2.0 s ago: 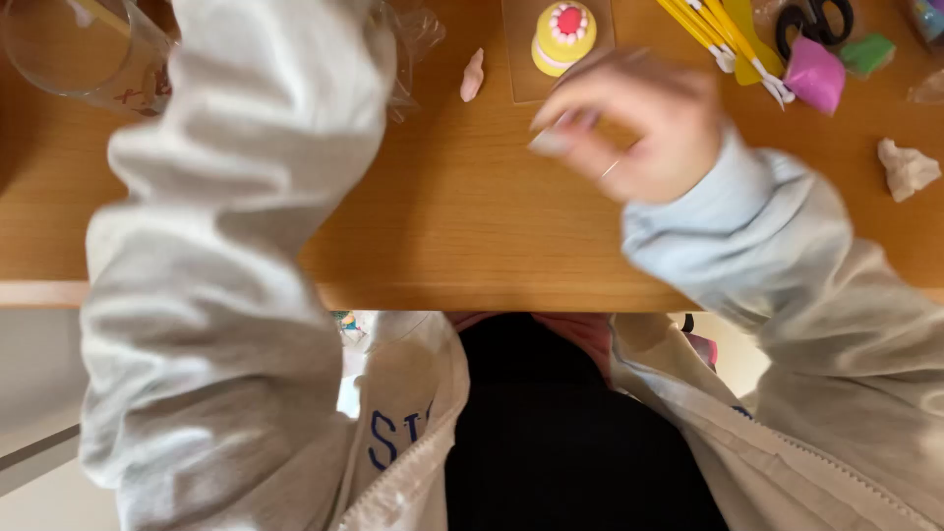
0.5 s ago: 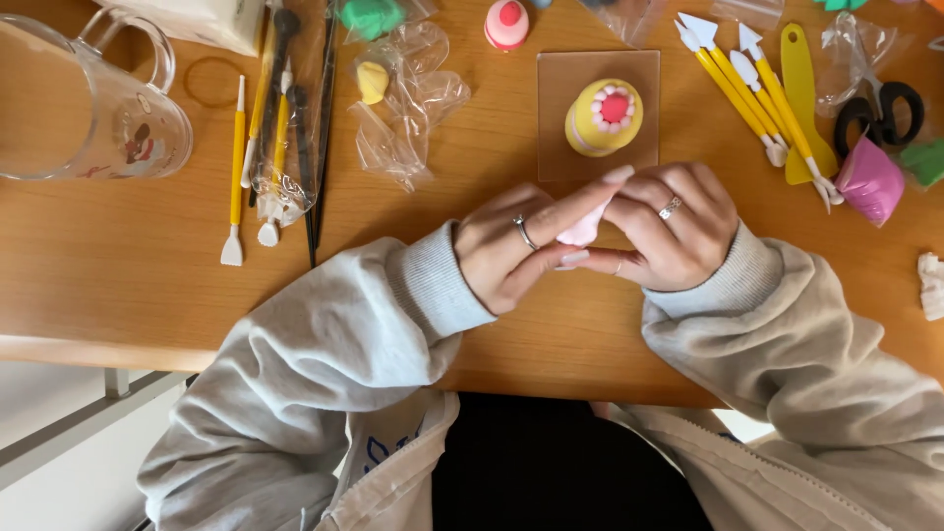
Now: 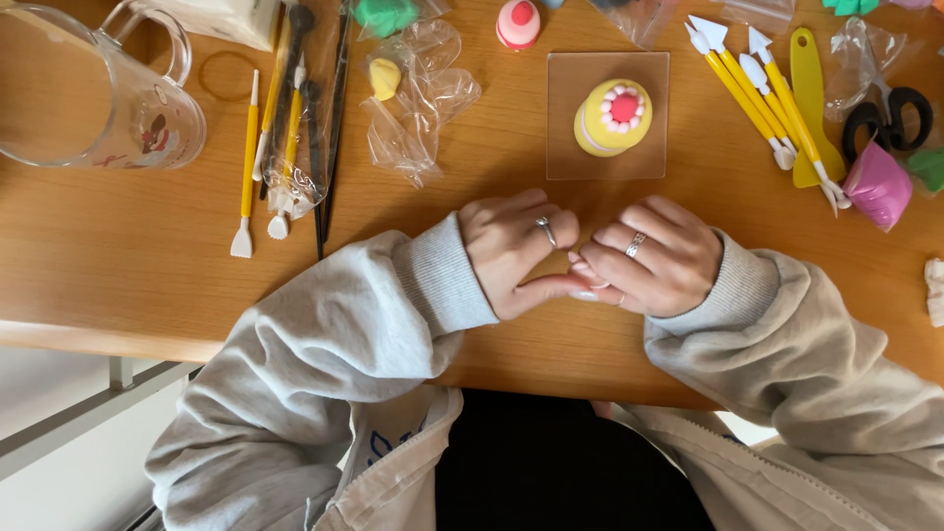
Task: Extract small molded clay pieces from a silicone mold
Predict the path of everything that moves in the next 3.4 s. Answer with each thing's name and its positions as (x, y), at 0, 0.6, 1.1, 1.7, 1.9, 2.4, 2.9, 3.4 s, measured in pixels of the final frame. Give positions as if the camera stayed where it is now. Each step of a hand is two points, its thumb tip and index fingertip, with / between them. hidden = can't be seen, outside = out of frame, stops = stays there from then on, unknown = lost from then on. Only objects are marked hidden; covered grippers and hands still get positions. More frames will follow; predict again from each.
pale pink clay lump: (587, 273) (593, 271) (573, 272) (575, 241) (572, 243) (595, 236) (601, 249) (566, 246)
left hand: (588, 291)/(574, 246) (587, 260)/(567, 268) (598, 292)/(562, 279) (593, 246)/(579, 255) (592, 250)/(578, 264) (570, 221)/(565, 245) (596, 234)/(607, 242) (596, 258)/(583, 268)
right hand: (580, 281)/(599, 260) (587, 301)/(604, 274) (579, 289)/(611, 273) (584, 277)/(602, 241) (577, 267)/(600, 253) (608, 241)/(628, 257) (578, 262)/(631, 264) (593, 266)/(618, 261)

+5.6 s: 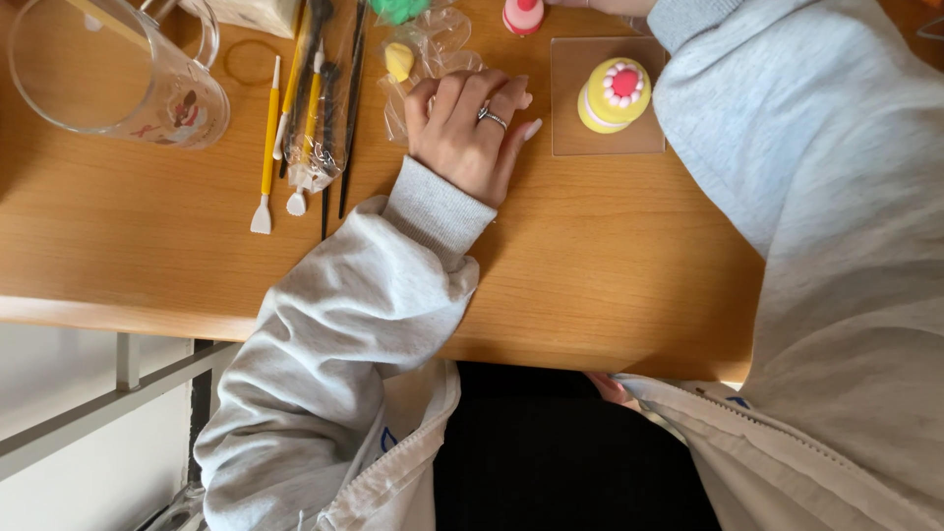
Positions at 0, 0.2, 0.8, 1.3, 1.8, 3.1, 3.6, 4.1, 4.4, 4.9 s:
light blue silicone mold: hidden hidden hidden (645, 169) (632, 188) (643, 174) (645, 173) (649, 165) (647, 164) (648, 141)
small square yellow clay piece: hidden hidden hidden (598, 155) (587, 202) (590, 209) (595, 216) (628, 227) (631, 227) (634, 213)
left hand: (533, 115)/(521, 81) (530, 111)/(519, 79) (530, 115)/(524, 68) (602, 213)/(619, 155) (605, 235)/(612, 194) (605, 234)/(616, 180) (561, 190)/(601, 210) (599, 233)/(621, 205) (604, 242)/(600, 219) (599, 231)/(598, 205)

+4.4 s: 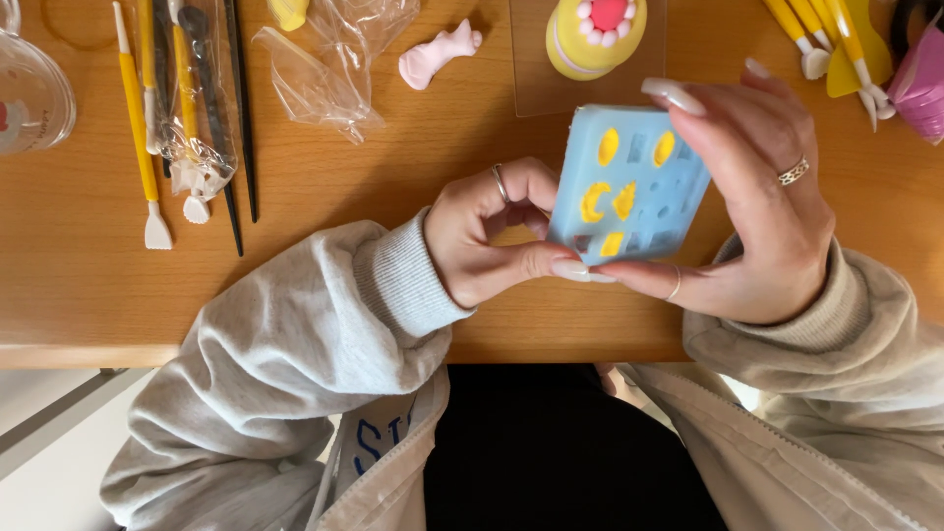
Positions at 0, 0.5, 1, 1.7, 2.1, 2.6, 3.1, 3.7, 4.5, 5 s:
light blue silicone mold: (628, 184) (630, 153) (578, 185) (577, 200) (579, 201) (580, 202) (571, 193) (572, 208) (571, 202) (575, 179)
small square yellow clay piece: (611, 243) (615, 227) (637, 216) (640, 218) (638, 223) (638, 224) (633, 228) (635, 232) (643, 220) (645, 211)
left hand: (576, 264)/(571, 230) (569, 252)/(566, 217) (579, 263)/(574, 225) (584, 272)/(575, 247) (588, 272)/(581, 251) (583, 266)/(582, 248) (571, 263)/(567, 241) (572, 276)/(578, 265) (568, 270)/(572, 248) (569, 261)/(569, 222)
right hand: (584, 264)/(676, 108) (590, 249)/(754, 107) (569, 293)/(607, 159) (654, 227)/(592, 171) (659, 205)/(591, 171) (654, 202)/(588, 169) (701, 208)/(604, 160) (578, 321)/(587, 161) (591, 271)/(597, 167) (610, 236)/(628, 158)

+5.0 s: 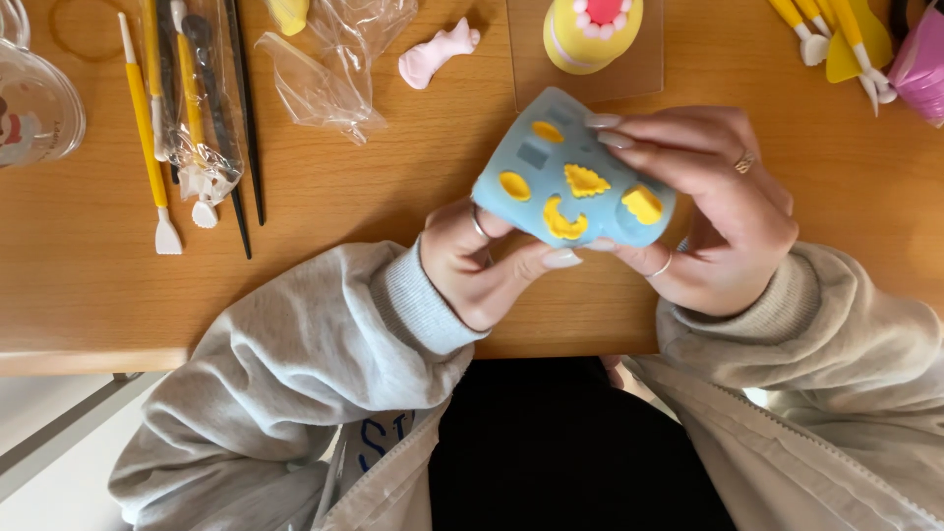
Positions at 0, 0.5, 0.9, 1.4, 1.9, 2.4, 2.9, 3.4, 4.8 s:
light blue silicone mold: (572, 174) (578, 158) (612, 137) (590, 165) (596, 191) (580, 226) (610, 224) (617, 231) (578, 181)
small square yellow clay piece: (642, 204) (635, 203) (650, 207) (639, 220) (655, 213) (635, 217) (696, 220) (699, 248) (639, 252)
left hand: (568, 256)/(567, 217) (569, 246)/(572, 208) (565, 247)/(578, 223) (547, 248)/(549, 209) (581, 274)/(578, 250) (568, 281)/(571, 271) (574, 290)/(571, 285) (554, 357)/(467, 264) (642, 286)/(653, 214)
right hand: (608, 230)/(623, 152) (578, 265)/(618, 129) (587, 249)/(706, 122) (598, 279)/(674, 133) (621, 257)/(641, 136) (608, 305)/(588, 137) (599, 277)/(644, 131) (607, 260)/(674, 151) (641, 175)/(623, 164)

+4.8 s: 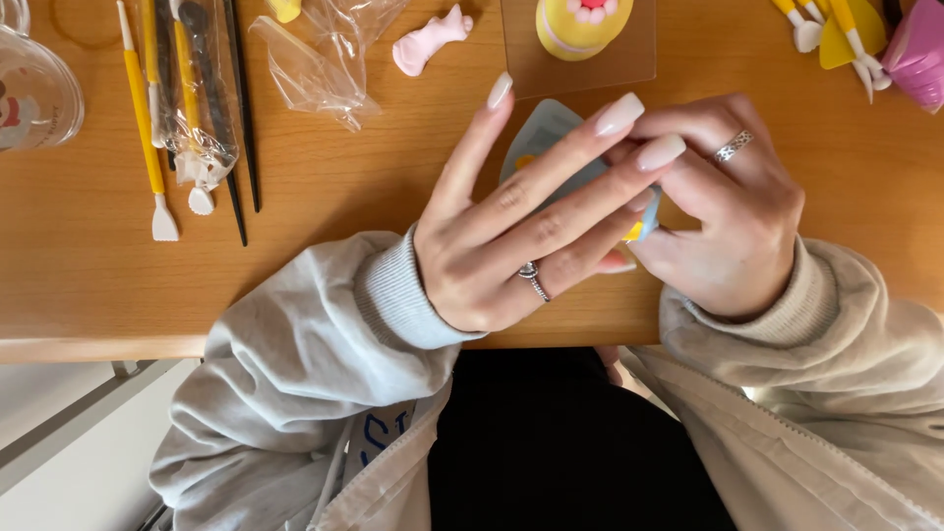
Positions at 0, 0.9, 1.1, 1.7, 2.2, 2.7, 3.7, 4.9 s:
light blue silicone mold: (572, 165) (596, 168) (589, 165) (562, 174) (565, 166) stops
small square yellow clay piece: (631, 232) (604, 216) (593, 212) (485, 94) (516, 101) (580, 164) (610, 219) (640, 57)
left hand: (633, 262)/(642, 188) (608, 226)/(610, 189) (593, 223)/(591, 200) (449, 112)/(488, 89) (480, 125)/(505, 101) (556, 170)/(580, 153) (589, 216)/(613, 193) (445, 116)/(491, 85)
right hand: (634, 157)/(616, 146) (618, 151)/(616, 146) (600, 158)/(606, 150) (571, 196)/(589, 142) (579, 266)/(572, 151) (602, 234)/(583, 148) (601, 227)/(612, 187) (635, 66)/(649, 19)

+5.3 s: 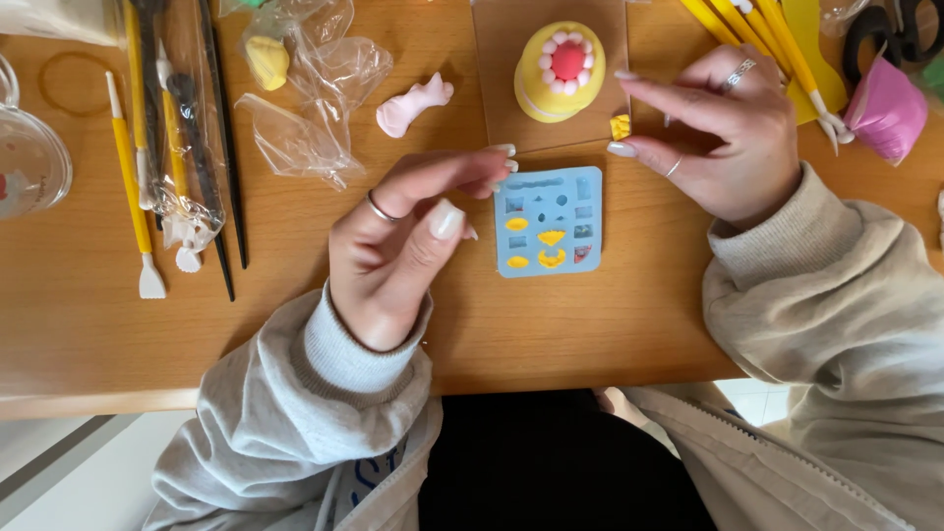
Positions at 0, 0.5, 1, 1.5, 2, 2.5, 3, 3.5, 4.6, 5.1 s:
light blue silicone mold: (547, 221) (547, 221) (547, 221) (550, 226) (583, 238) (622, 257) (576, 201) (554, 258) (571, 260) (568, 269)
small square yellow clay piece: (619, 127) (636, 151) (632, 154) stops
left hand: (457, 217)/(482, 163) (532, 297)/(507, 180) (525, 316)/(513, 181) (535, 325)/(510, 198) (473, 249)/(506, 213) (551, 335)/(582, 285) (555, 321)/(532, 277) (494, 293)/(545, 233) (511, 274)/(543, 283) (493, 272)/(547, 280)
right hand: (617, 141)/(632, 79) (631, 162)/(654, 91) (606, 260)/(635, 149) (558, 280)/(595, 167) (589, 302)/(654, 232) (676, 357)/(709, 158) (557, 379)/(699, 196) (555, 358)/(615, 255) (572, 408)/(632, 215) (571, 370)/(626, 259)

